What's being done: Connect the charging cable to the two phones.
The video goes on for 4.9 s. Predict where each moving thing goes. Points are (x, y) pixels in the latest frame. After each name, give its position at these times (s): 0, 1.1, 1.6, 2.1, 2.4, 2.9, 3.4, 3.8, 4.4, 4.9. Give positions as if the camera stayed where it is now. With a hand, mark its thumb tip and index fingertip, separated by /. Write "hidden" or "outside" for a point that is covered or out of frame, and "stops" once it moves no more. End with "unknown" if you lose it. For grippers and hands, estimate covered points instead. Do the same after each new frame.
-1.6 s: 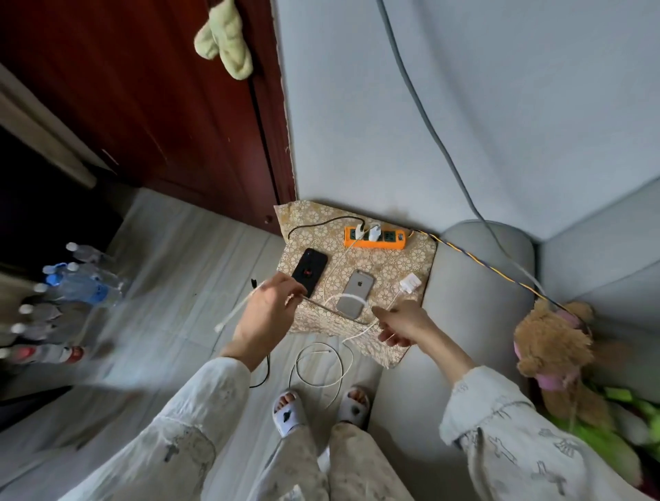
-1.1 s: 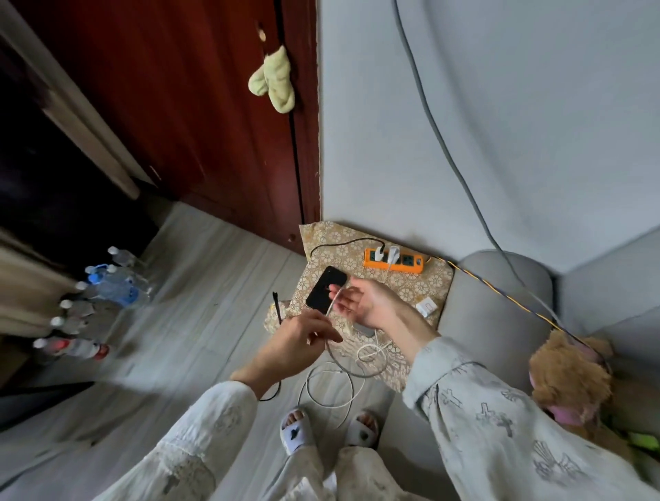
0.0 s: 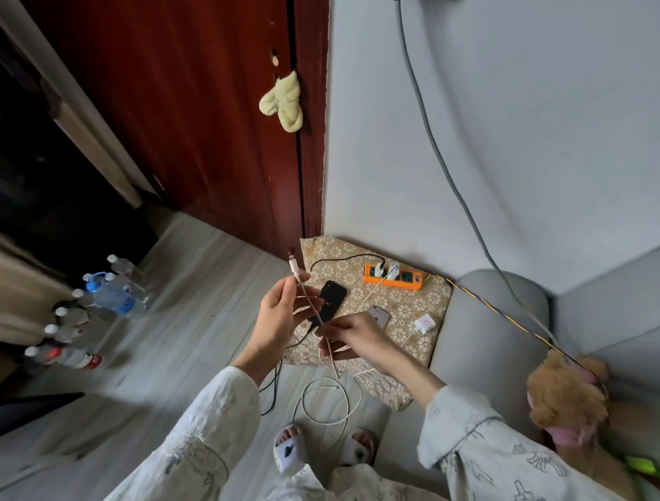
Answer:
silver iPhone: (375, 320) (365, 324) (364, 322) (364, 284) (358, 218) (362, 182) (372, 182) (368, 186) (359, 213) (364, 264)
white charging cable: (334, 368) (323, 389) (328, 386) (323, 351) (275, 327) (308, 354) (288, 340) (279, 339) (315, 378) (333, 369)
left hand: (294, 277)/(314, 280) (270, 317)/(273, 319) (276, 319)/(285, 320) (269, 264)/(274, 263) (238, 201)/(232, 208) (302, 218)/(317, 222) (316, 218)/(334, 214) (311, 229)/(327, 233) (318, 266)/(332, 275) (299, 346)/(299, 346)
right hand: (319, 330)/(315, 334) (354, 327)/(383, 331) (373, 328)/(374, 330) (370, 297)/(371, 291) (364, 228)/(364, 223) (365, 193)/(361, 179) (375, 191)/(370, 177) (371, 196)/(369, 179) (361, 225)/(360, 216) (370, 268)/(369, 267)

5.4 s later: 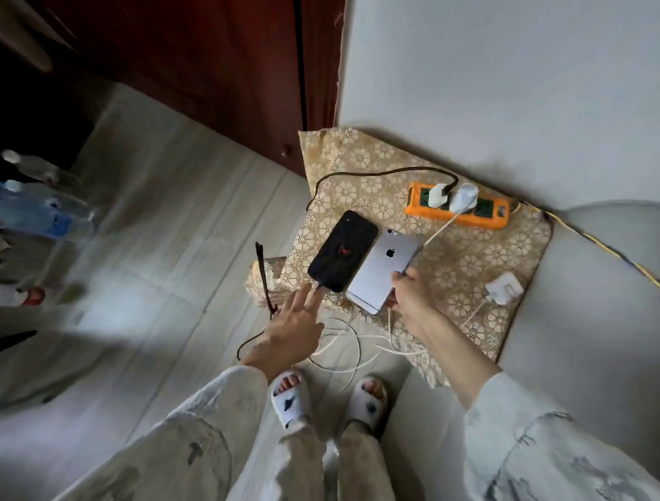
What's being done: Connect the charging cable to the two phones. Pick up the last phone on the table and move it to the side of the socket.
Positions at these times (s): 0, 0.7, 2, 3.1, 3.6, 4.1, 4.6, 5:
left hand: (322, 320)/(323, 279) (321, 295)/(325, 262) outside unknown
right hand: (392, 274)/(388, 273) (378, 278)/(387, 273) outside unknown

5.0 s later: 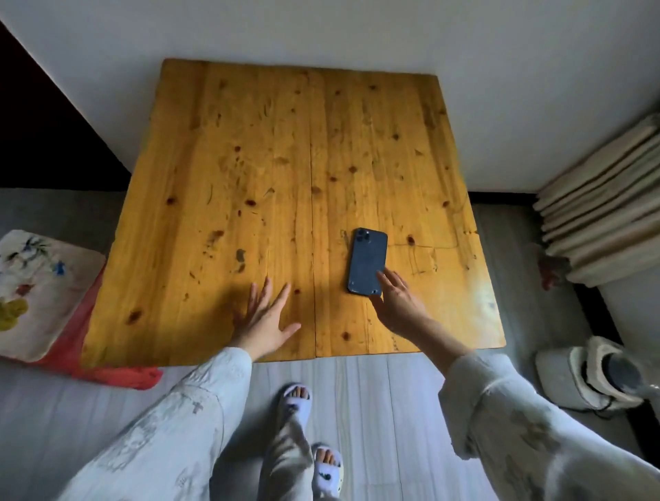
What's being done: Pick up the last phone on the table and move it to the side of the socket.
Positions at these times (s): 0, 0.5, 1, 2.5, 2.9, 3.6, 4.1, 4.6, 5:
dark blue iPhone: (367, 262) (362, 277) (357, 301) hidden hidden hidden hidden hidden hidden
left hand: (299, 320)/(287, 279) (295, 321)/(280, 272) (296, 321)/(281, 271) outside unknown
right hand: (371, 291)/(377, 265) (344, 309)/(352, 280) (341, 296)/(375, 295) unknown

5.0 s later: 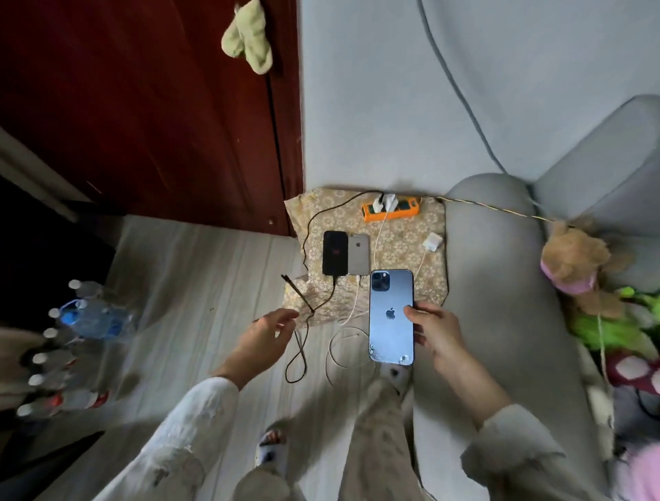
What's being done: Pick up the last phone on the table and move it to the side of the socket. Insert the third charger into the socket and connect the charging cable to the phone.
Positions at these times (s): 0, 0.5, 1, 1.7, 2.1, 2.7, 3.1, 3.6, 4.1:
dark blue iPhone: (391, 316) (416, 259) (386, 259) stops
white charger plug: (432, 242) (432, 242) (432, 242) (427, 238) (416, 199) (410, 202) stops
white charging cable: (335, 351) (335, 351) (335, 351) (335, 351) (413, 317) (415, 307) (416, 298) (414, 285) (411, 277)
left hand: (294, 318)/(298, 311) (374, 279)/(364, 263) (366, 273)/(352, 240) stops
right hand: (402, 311)/(404, 305) (424, 250)/(422, 249) (394, 250)/(393, 256) (418, 240)/(430, 237) (423, 202)/(419, 205) (416, 200)/(418, 204) (400, 199)/(410, 204) (399, 201)/(404, 199) (397, 198)/(407, 209)

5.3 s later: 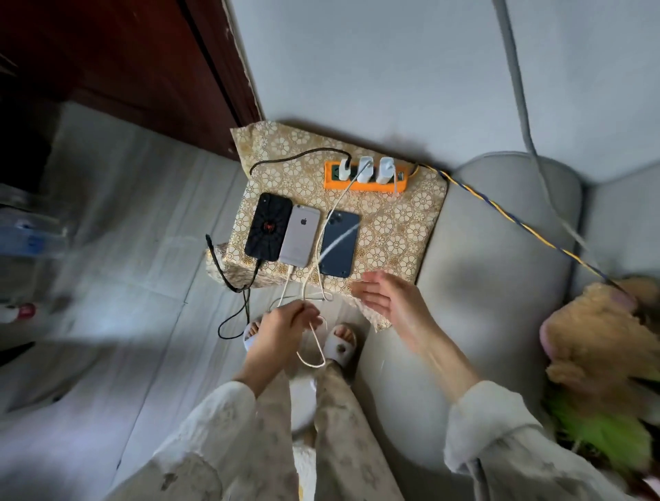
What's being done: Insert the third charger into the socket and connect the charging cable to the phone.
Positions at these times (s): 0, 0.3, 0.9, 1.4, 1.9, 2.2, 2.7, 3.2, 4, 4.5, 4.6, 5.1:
white charging cable: (305, 289) (312, 263) (333, 278) (362, 272) (362, 295) (348, 335) (349, 284) (345, 276) (311, 273) (323, 273) (329, 272) (333, 296)
left hand: (309, 309)/(316, 318) (308, 248)/(321, 252) (319, 355)/(347, 343) (265, 300)/(263, 294) (304, 279)/(320, 260) (317, 377)/(346, 353) (211, 182)/(281, 222) (356, 385)/(382, 402) (116, 85)/(159, 93) (309, 362)/(329, 362) (300, 371)/(317, 345) (243, 175)/(273, 171)
right hand: (373, 274)/(357, 276) (319, 333)/(308, 327) (412, 195)/(393, 205) (486, 251)/(492, 256) (365, 230)/(356, 291) (308, 225)/(295, 252) (350, 324)/(322, 325) (376, 127)/(330, 162) (349, 344)/(333, 338) (352, 71)/(311, 81) (386, 82)/(357, 67) (319, 316)/(301, 323)

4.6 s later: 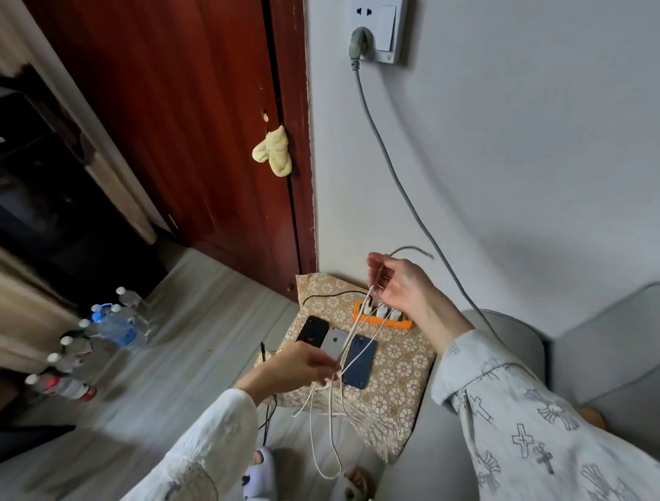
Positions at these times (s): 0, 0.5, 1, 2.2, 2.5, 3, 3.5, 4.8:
white charging cable: (326, 414) (326, 414) (326, 414) (326, 414) (326, 414) (326, 414) (326, 414) (350, 328)
white charging cable: (351, 336) (351, 343) (363, 384) (373, 404) (366, 404) (381, 412) (384, 408) (360, 410)
left hand: (333, 368)/(341, 364) (331, 278)/(339, 279) (360, 364)/(366, 362) (340, 378)/(341, 362) (355, 370)/(344, 366) (356, 363)/(355, 366) (361, 363)/(360, 368) (346, 363)/(346, 361)
right hand: (375, 260)/(366, 256) (345, 337)/(337, 342) (369, 326)/(363, 332) (375, 369)/(372, 375) (372, 370)/(367, 374) (377, 384)/(374, 385) (373, 376)/(369, 377) (369, 380)/(365, 372)

